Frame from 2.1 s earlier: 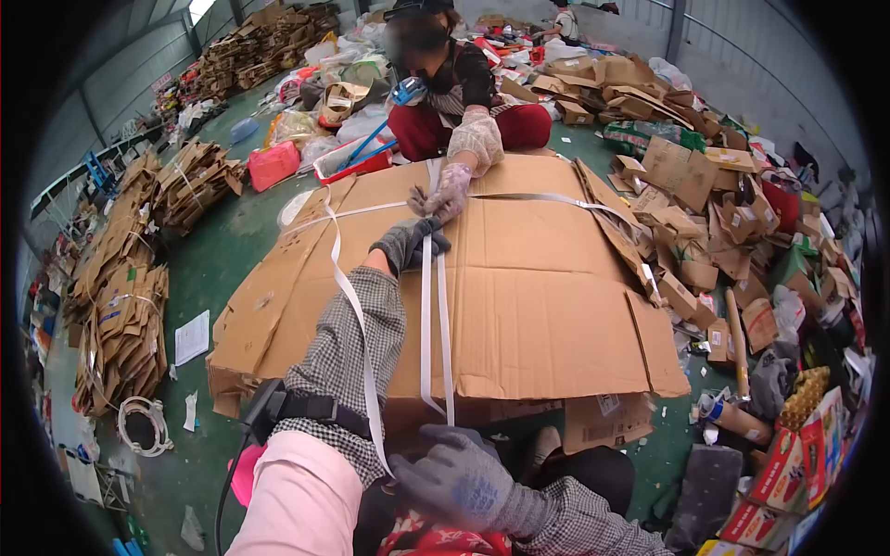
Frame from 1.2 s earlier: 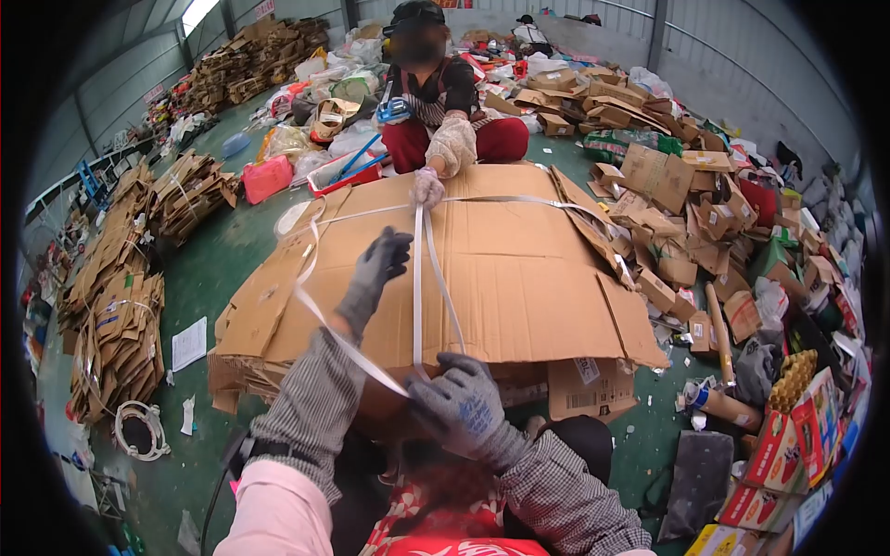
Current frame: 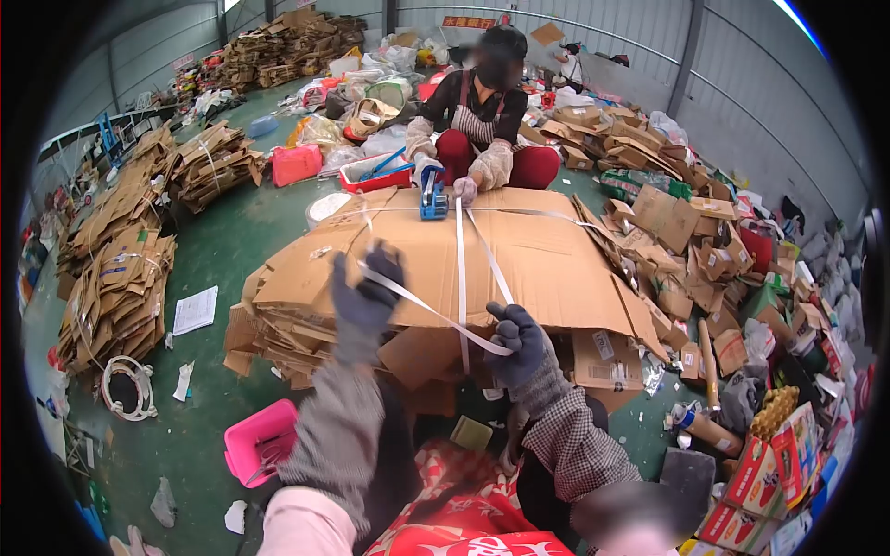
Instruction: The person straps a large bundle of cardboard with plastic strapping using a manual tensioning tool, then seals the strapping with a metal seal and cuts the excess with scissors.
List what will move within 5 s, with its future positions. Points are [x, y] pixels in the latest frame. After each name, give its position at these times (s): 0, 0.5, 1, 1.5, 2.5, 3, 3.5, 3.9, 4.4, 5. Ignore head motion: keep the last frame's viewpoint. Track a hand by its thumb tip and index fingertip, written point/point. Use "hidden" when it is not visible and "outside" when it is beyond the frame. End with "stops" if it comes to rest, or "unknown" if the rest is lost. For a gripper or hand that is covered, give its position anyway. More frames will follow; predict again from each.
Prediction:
white plastic strap: [459, 328] [425, 416] [473, 422] [415, 378] [457, 364] [439, 366] [429, 364] [429, 366] [431, 373] [431, 382]
blue strap tensioning tool: [432, 200] [432, 200] [432, 200] [432, 200] [460, 258] [467, 254] [472, 256] [461, 263] [454, 267] [447, 271]
left hand: [342, 253]/[375, 244] [314, 335]/[317, 349] [389, 488]/[418, 520] [288, 377]/[290, 365] [450, 196]/[450, 192] [448, 216]/[452, 218] [449, 224]/[455, 237] [462, 231]/[446, 213] [454, 230]/[446, 233] [443, 339]/[447, 352]
right hand: [505, 309]/[492, 310] [517, 295]/[506, 302] [513, 248]/[494, 249] [515, 256]/[503, 258] [470, 299]/[459, 306] [460, 298]/[451, 308] [456, 293]/[449, 302] [449, 292]/[444, 304] [437, 324]/[432, 329] [413, 402]/[408, 406]

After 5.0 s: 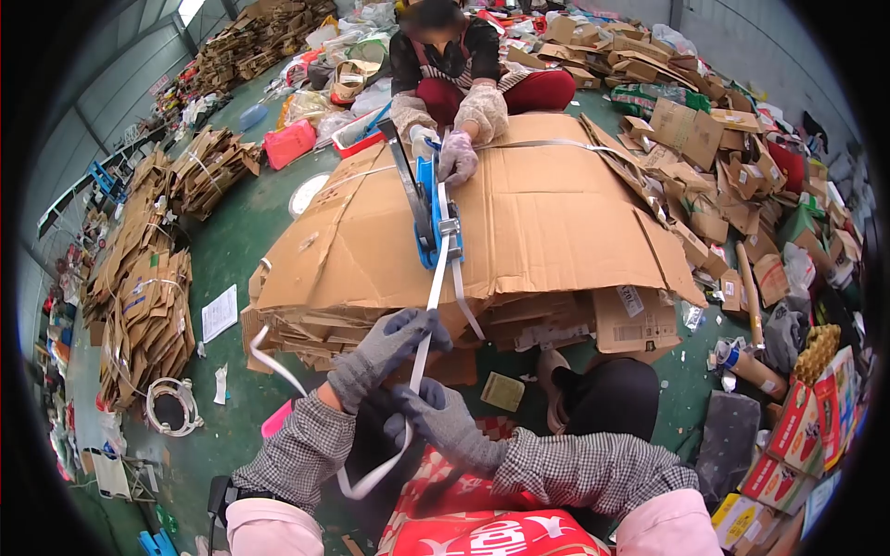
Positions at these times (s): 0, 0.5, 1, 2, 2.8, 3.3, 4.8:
white plastic strap: [420, 364] [444, 359] [442, 371] [440, 391] [453, 359] [448, 352] [440, 282]
left hand: [425, 313]/[437, 324] [414, 256]/[407, 241] [415, 259]/[407, 238] [442, 333]/[458, 355] [446, 302]/[407, 253] [445, 300]/[408, 255] [436, 290]/[452, 317]
right hand: [400, 391]/[398, 393] [434, 445]/[435, 443] [432, 465]/[434, 458] [433, 427]/[427, 418] [448, 388]/[438, 399] [442, 371]/[434, 385] [476, 268]/[482, 237]

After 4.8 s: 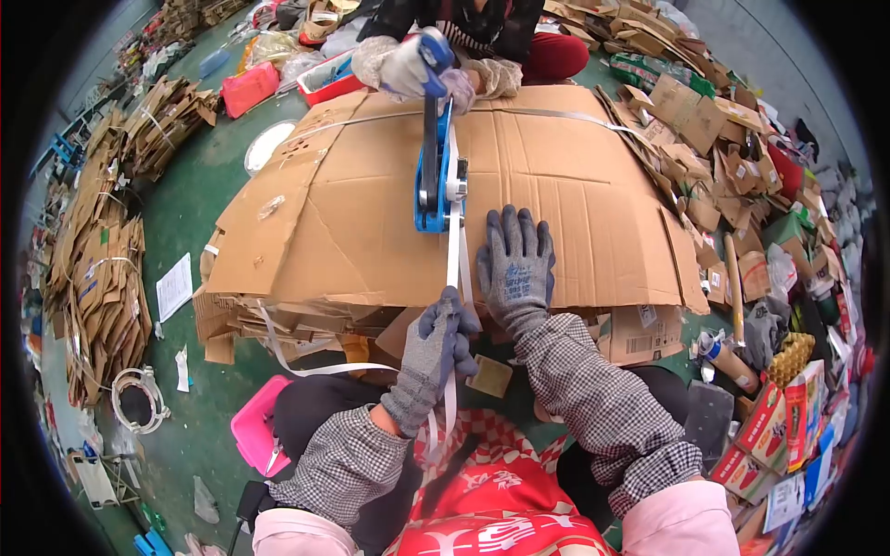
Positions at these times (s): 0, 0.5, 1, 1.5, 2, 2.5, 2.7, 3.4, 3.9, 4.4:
white plastic strap: [452, 278] [456, 254] [457, 247] [462, 252] [457, 249] [438, 240] [438, 242] [436, 234] [436, 235] [431, 225]
left hand: [449, 290]/[465, 323] [457, 268]/[473, 292] [462, 259]/[474, 289] [465, 266]/[475, 296] [456, 256]/[469, 287] [426, 245]/[441, 279] [426, 254]/[439, 285] [423, 260]/[437, 284] [424, 251]/[442, 264] [402, 249]/[435, 253]
right hand: [487, 251]/[497, 214] [498, 268]/[489, 220] outside outside [586, 220]/[590, 186] unknown

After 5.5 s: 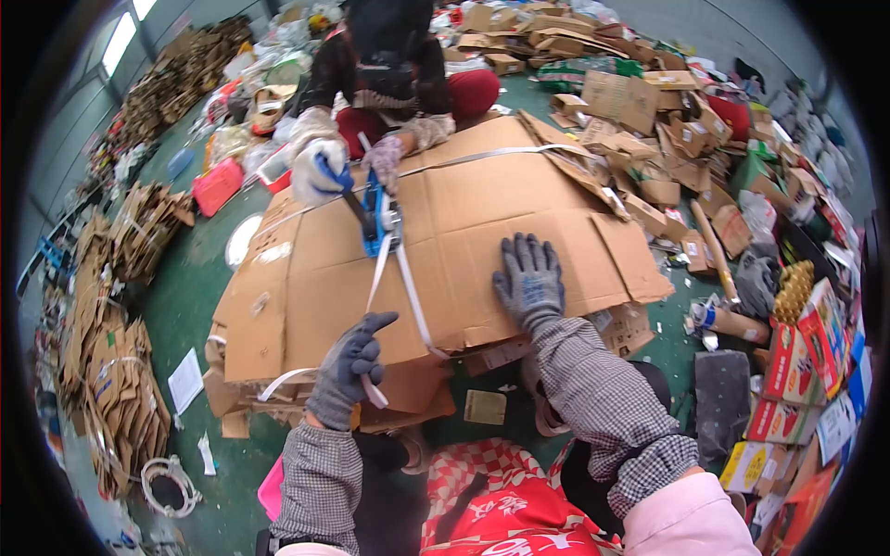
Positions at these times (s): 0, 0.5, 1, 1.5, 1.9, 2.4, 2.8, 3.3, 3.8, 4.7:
white plastic strap: [373, 295] [372, 300] [369, 300] [367, 301] [365, 304] [366, 301] [366, 303] [351, 313] [365, 270] [361, 285]
left hand: [368, 332]/[390, 318] [364, 319]/[391, 318] [364, 318]/[391, 316] [367, 320]/[389, 315] [367, 322]/[390, 319] [363, 319]/[388, 315] [364, 321]/[389, 317] [359, 332]/[369, 327] [341, 284]/[340, 258] [351, 282]/[344, 254]

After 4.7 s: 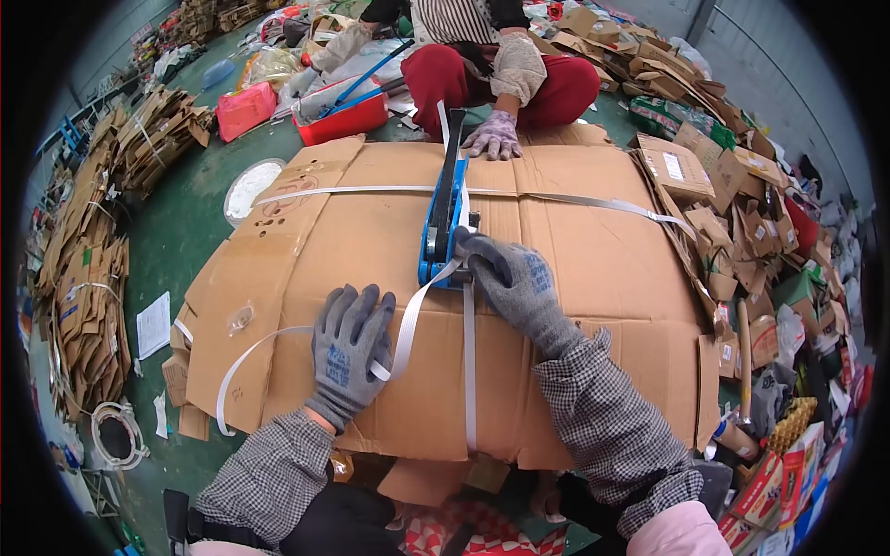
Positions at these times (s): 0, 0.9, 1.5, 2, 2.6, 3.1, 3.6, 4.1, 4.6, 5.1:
white plastic strap: [402, 354] [407, 347] [397, 345] [394, 337] [387, 341] [389, 339] [394, 336] [404, 338] stops
right hand: [470, 268]/[468, 248] [501, 339]/[494, 296] unknown

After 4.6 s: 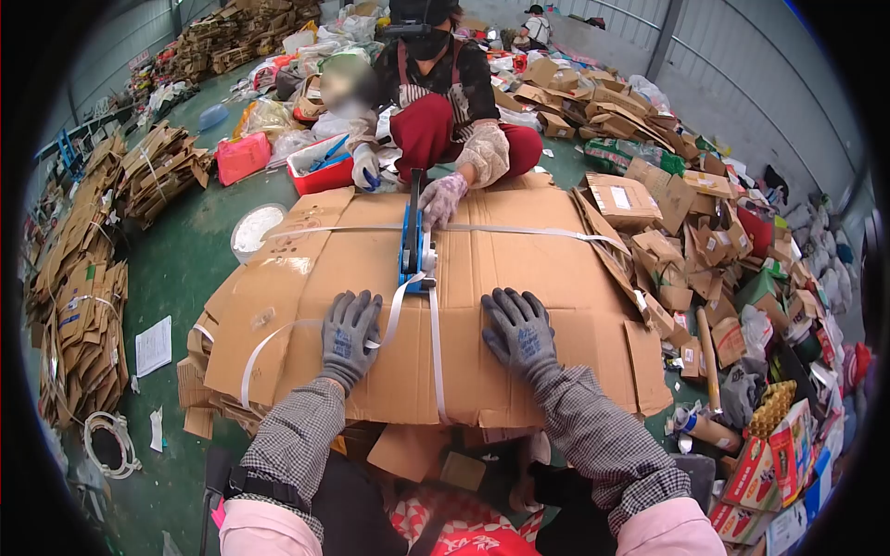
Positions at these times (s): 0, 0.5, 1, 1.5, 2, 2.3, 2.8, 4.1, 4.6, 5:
white plastic strap: [391, 325] [388, 327] [378, 220] [411, 208] stops
left hand: [371, 329]/[377, 299] [371, 330]/[378, 298] [380, 263]/[377, 246] [424, 228]/[407, 232] stops
right hand: [490, 333]/[490, 299] [491, 332]/[493, 297] [493, 331]/[497, 298] [492, 331]/[497, 297] [489, 314]/[494, 286] [473, 237]/[483, 216] [470, 238]/[480, 221] [471, 235]/[481, 220] [472, 236]/[481, 222] [453, 224]/[459, 202]

